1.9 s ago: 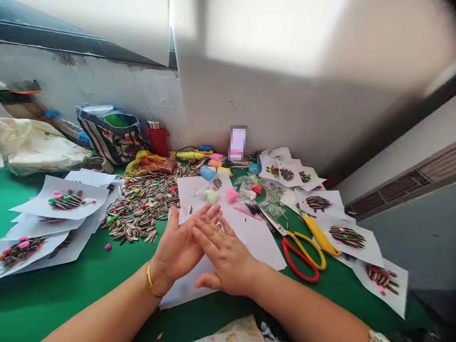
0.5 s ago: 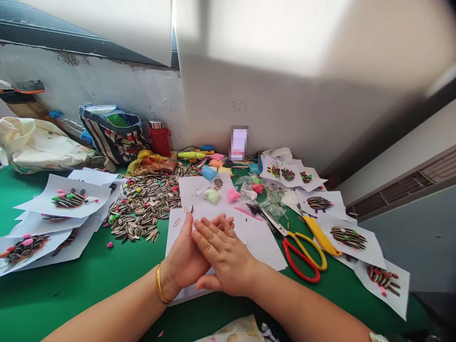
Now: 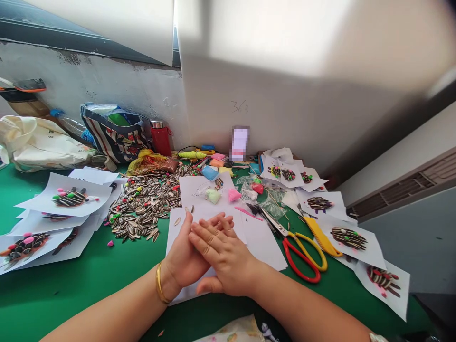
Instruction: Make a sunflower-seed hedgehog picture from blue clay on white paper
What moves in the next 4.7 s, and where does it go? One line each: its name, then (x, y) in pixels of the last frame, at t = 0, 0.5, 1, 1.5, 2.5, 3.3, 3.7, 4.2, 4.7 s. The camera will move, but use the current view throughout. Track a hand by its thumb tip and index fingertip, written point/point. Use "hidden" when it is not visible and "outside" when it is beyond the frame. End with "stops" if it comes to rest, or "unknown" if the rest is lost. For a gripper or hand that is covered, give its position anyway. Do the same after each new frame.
small piece of blue clay: hidden (196, 246) (195, 244) (196, 236) (219, 225) (219, 227) stops
left hand: (192, 211)/(223, 213) (193, 211)/(222, 213) (191, 210)/(221, 212) (185, 209)/(215, 207) (218, 227)/(222, 228) (218, 230)/(220, 224) (214, 225)/(214, 225) (217, 230)/(220, 230) (219, 230)/(221, 221)
right hand: (194, 298)/(191, 237) (195, 293)/(193, 235) (196, 292)/(193, 235) (198, 285)/(194, 232) (219, 236)/(217, 213) (219, 231)/(216, 227) (214, 238)/(214, 218) (217, 235)/(213, 236) (218, 234)/(213, 235)

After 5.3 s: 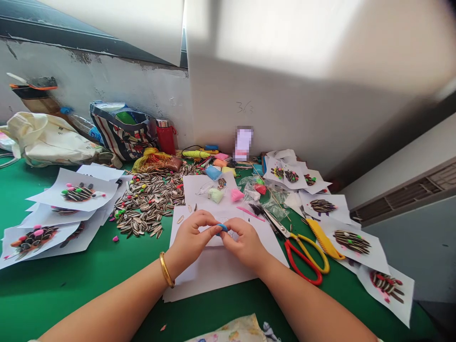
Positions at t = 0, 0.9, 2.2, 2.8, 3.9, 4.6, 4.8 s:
left hand: (221, 226)/(220, 230) (222, 228)/(223, 228) (222, 228)/(223, 225) (220, 225)/(220, 226) (220, 225)/(219, 228) (218, 221)/(220, 223) (222, 228)/(222, 220)

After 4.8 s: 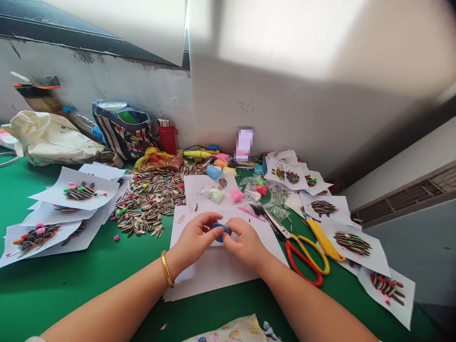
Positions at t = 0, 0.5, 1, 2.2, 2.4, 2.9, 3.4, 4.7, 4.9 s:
left hand: (223, 228)/(223, 220) (222, 226)/(221, 227) (222, 226)/(220, 228) (222, 225)/(219, 228) (222, 223)/(221, 219) (224, 227)/(221, 226) (224, 228)/(222, 223) (223, 228)/(220, 231) (224, 230)/(222, 231)
right hand: (224, 233)/(225, 240) (222, 234)/(222, 239) (218, 236)/(218, 234) (222, 230)/(219, 230) (225, 226)/(218, 226) (226, 225)/(222, 226) (228, 223)/(224, 223) (228, 225)/(224, 220) (228, 226)/(225, 228)

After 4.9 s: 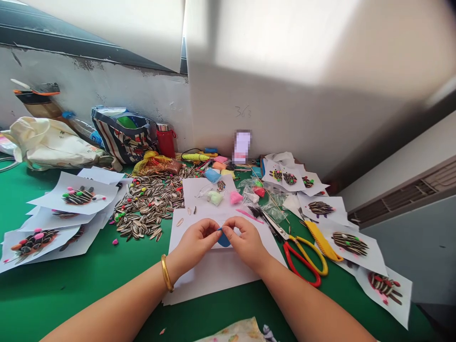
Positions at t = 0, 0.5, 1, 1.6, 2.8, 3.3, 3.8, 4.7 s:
small piece of blue clay: (224, 237) (221, 227) (218, 225) (216, 228) (221, 232) (222, 232) (223, 231) (219, 232)
left hand: (222, 232)/(220, 234) (220, 229)/(218, 226) (220, 227)/(218, 224) (223, 231)/(219, 231) (208, 228)/(215, 222) (210, 231)/(214, 226) (217, 236)/(216, 226) (218, 245)/(218, 227)
right hand: (226, 228)/(223, 231) (226, 227)/(224, 215) (222, 231)/(222, 213) (225, 228)/(223, 214) (226, 229)/(220, 224) (230, 227)/(222, 224) (233, 223)/(225, 221) (226, 247)/(219, 232)

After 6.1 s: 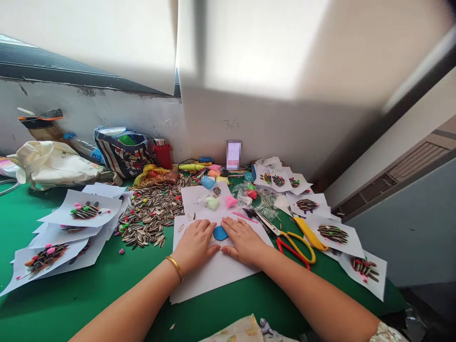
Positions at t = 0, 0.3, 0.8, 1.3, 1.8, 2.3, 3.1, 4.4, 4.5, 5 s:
right hand: (221, 250)/(221, 224) (223, 248)/(220, 223) (223, 251)/(220, 225) (221, 253)/(218, 227) (227, 251)/(224, 223) (228, 253)/(224, 225) (227, 230)/(228, 216) (220, 234)/(221, 215) (218, 236)/(220, 215) (227, 240)/(218, 237)

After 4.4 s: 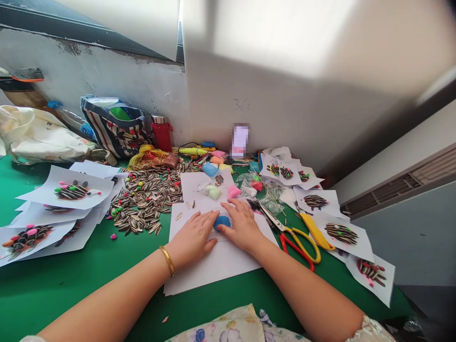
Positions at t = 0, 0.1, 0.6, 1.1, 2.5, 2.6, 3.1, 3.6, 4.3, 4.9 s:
right hand: (219, 225)/(222, 205) (218, 227)/(221, 205) (227, 232)/(217, 228) (225, 236)/(215, 230) (237, 235)/(226, 226) (238, 235)/(226, 229) (235, 236)/(225, 225) (230, 236)/(223, 219) (222, 236)/(218, 219) (217, 239)/(212, 223)

